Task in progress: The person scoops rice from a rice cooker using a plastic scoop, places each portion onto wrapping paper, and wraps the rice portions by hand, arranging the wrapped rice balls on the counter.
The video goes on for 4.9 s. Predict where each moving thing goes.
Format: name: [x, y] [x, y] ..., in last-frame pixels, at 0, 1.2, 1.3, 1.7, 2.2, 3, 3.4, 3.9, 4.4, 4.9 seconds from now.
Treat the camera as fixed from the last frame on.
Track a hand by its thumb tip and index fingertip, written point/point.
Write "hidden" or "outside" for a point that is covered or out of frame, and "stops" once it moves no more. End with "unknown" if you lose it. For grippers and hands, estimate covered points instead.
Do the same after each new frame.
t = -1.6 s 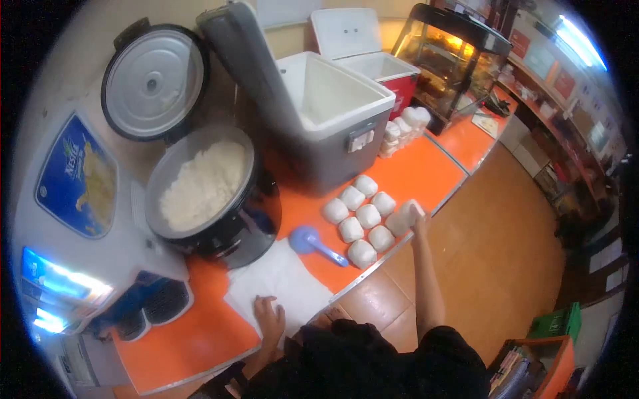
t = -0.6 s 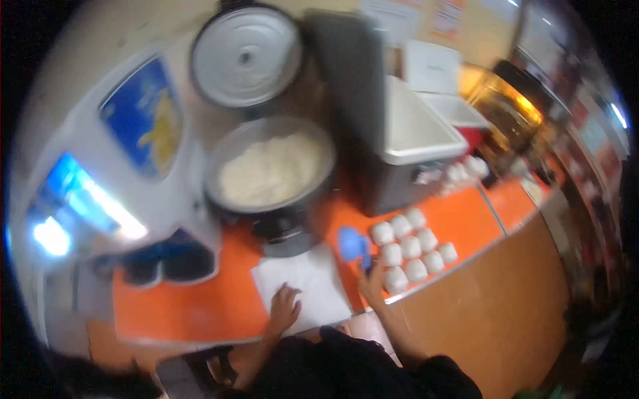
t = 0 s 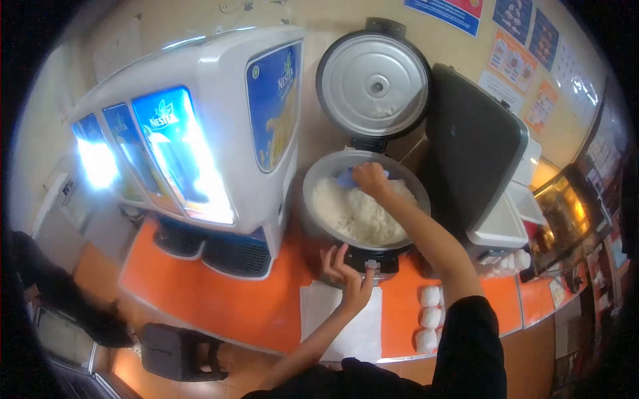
blue plastic rice scoop: [348, 179] [372, 225] [375, 223] [354, 194] [361, 226] [410, 234] [352, 322] [338, 325] [344, 319] [400, 316]
left hand: [368, 264]/[342, 247] [370, 266]/[350, 251] [370, 267]/[350, 252] [369, 268]/[352, 254] [370, 267]/[354, 253] [346, 303]/[330, 286] [329, 345]/[319, 306] [333, 345]/[326, 304] [334, 346]/[324, 303] [335, 357]/[329, 344]
right hand: [363, 176]/[363, 175] [387, 225]/[389, 214] [391, 217]/[394, 208] [366, 196]/[369, 190] [381, 229]/[378, 218] [420, 255]/[414, 257] [362, 330]/[364, 328] [334, 331]/[343, 314] [337, 319]/[346, 306] [398, 318]/[411, 309]

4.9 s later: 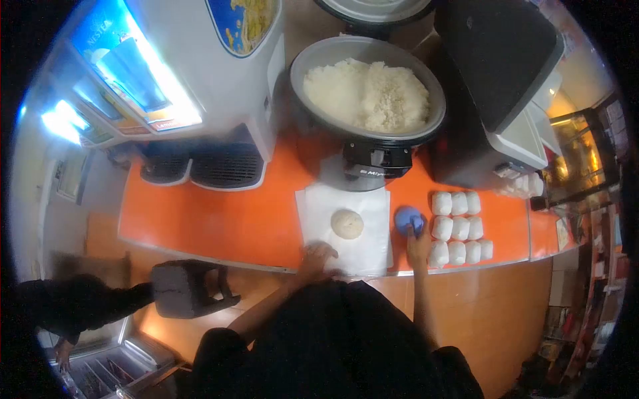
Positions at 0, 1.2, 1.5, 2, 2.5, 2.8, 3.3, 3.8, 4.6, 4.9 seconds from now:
white paper wrapper with rice portion: [346, 225] [345, 226] [345, 226] [348, 236] [350, 228] [355, 229] [357, 230] [358, 233] [351, 238] [349, 232]
left hand: [341, 271]/[334, 256] [319, 226]/[317, 232] [314, 218]/[313, 233] [310, 244]/[316, 262] [314, 225]/[322, 218] [348, 225]/[354, 221] [353, 246]/[357, 232] [350, 258]/[358, 239] [344, 250]/[345, 238] [328, 244]/[335, 235]
right hand: [408, 227]/[422, 217] [383, 224]/[383, 226] [382, 220]/[384, 222] [353, 258]/[349, 239] [351, 254]/[350, 234] [354, 255]/[351, 236] [351, 254]/[348, 241] [369, 253]/[362, 234] [369, 251]/[367, 241] [372, 242]/[370, 230]

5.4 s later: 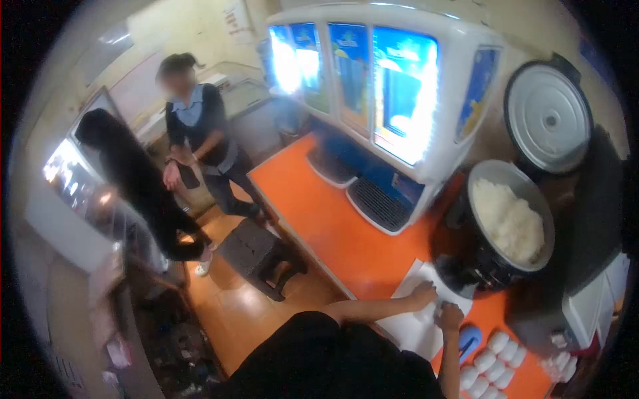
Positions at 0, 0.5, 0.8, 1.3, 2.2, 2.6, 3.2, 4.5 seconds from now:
blue plastic rice scoop: [469, 340] [469, 340] [469, 340] [469, 340] [469, 340] [469, 340] [469, 340] [509, 199]
white paper wrapper with rice portion: [435, 309] [421, 315] [426, 317] [426, 316] [463, 346] [524, 390] [526, 378] hidden
left hand: [426, 299]/[431, 294] [410, 314]/[414, 306] [425, 316]/[426, 303] [442, 319]/[429, 309] [454, 332]/[453, 328] [436, 330]/[444, 324] [425, 329]/[438, 316] [491, 266]/[490, 250]
right hand: [437, 314]/[442, 310] [423, 329]/[433, 319] [427, 331]/[439, 320] [430, 328]/[440, 312] [460, 343]/[458, 340] [524, 387]/[518, 394] [514, 374]/[524, 375] [518, 195]/[518, 196]

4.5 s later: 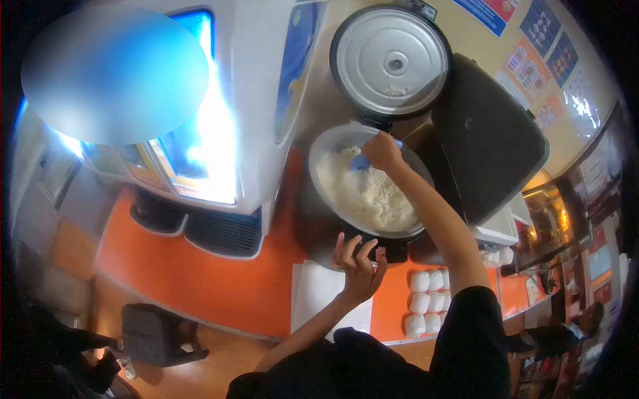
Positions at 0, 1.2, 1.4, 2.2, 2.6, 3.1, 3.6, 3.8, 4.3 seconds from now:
blue plastic rice scoop: [363, 161] [366, 209] [374, 159] [369, 211] [379, 210] [416, 268] [347, 297] [336, 303] [334, 300]
left hand: [381, 254]/[373, 243] [388, 260]/[372, 254] [386, 259]/[372, 256] [384, 258]/[373, 254] [384, 259]/[373, 254] [346, 274]/[335, 267] [330, 327]/[322, 284] [330, 326]/[320, 283] [327, 331]/[319, 287]
right hand: [373, 155]/[374, 156] [395, 208]/[400, 209] [398, 167]/[403, 161] [393, 215]/[393, 203] [400, 207]/[400, 204] [432, 286]/[425, 284] [357, 312]/[365, 296] [348, 317]/[349, 295] [333, 307]/[343, 296]

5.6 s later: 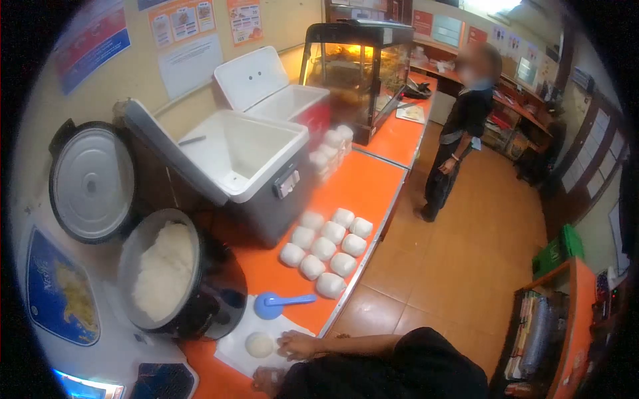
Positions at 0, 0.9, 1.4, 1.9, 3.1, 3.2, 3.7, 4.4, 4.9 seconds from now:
left hand: [287, 371]/[270, 366] [276, 367]/[269, 361] [281, 366]/[271, 361] [279, 369]/[275, 364] [245, 364]/[252, 368] [249, 367]/[254, 370] [259, 377]/[268, 377] [252, 350]/[247, 344] [264, 358]/[260, 347]
right hand: [291, 362]/[285, 353] [275, 350]/[271, 349] [277, 351]/[276, 350] [277, 353]/[275, 350] [270, 318]/[274, 318] [274, 322]/[276, 318] [279, 354]/[261, 353] [280, 354]/[260, 352] [282, 355]/[267, 356]

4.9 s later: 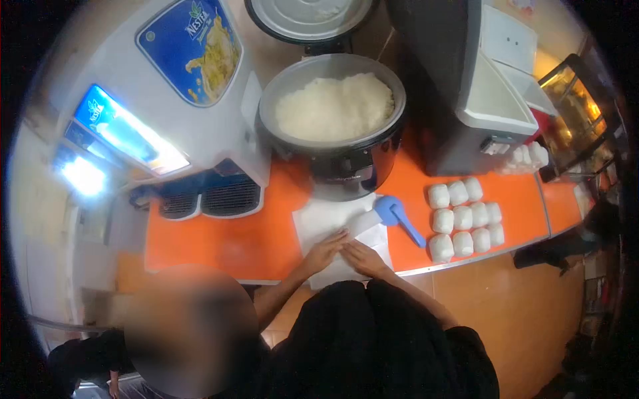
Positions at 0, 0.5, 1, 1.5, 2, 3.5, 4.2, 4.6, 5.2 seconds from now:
white paper wrapper with rice portion: [345, 235] [340, 239] [345, 241] [340, 238] [338, 239] [366, 242] [486, 207] [485, 184] [486, 188]
left hand: [340, 248]/[347, 237] [348, 260]/[345, 241] [343, 263]/[346, 249] [323, 249]/[323, 247] [321, 243]/[322, 236] [348, 224]/[354, 225] [359, 239]/[358, 234] [345, 261]/[342, 250] [341, 270]/[333, 248]
right hand: [353, 260]/[343, 249] [356, 237]/[340, 227] [366, 254]/[357, 243] [358, 238]/[355, 226] [351, 232]/[349, 226] [371, 245]/[367, 233] [488, 203]/[483, 207] [489, 181]/[497, 186] [406, 226]/[418, 217]

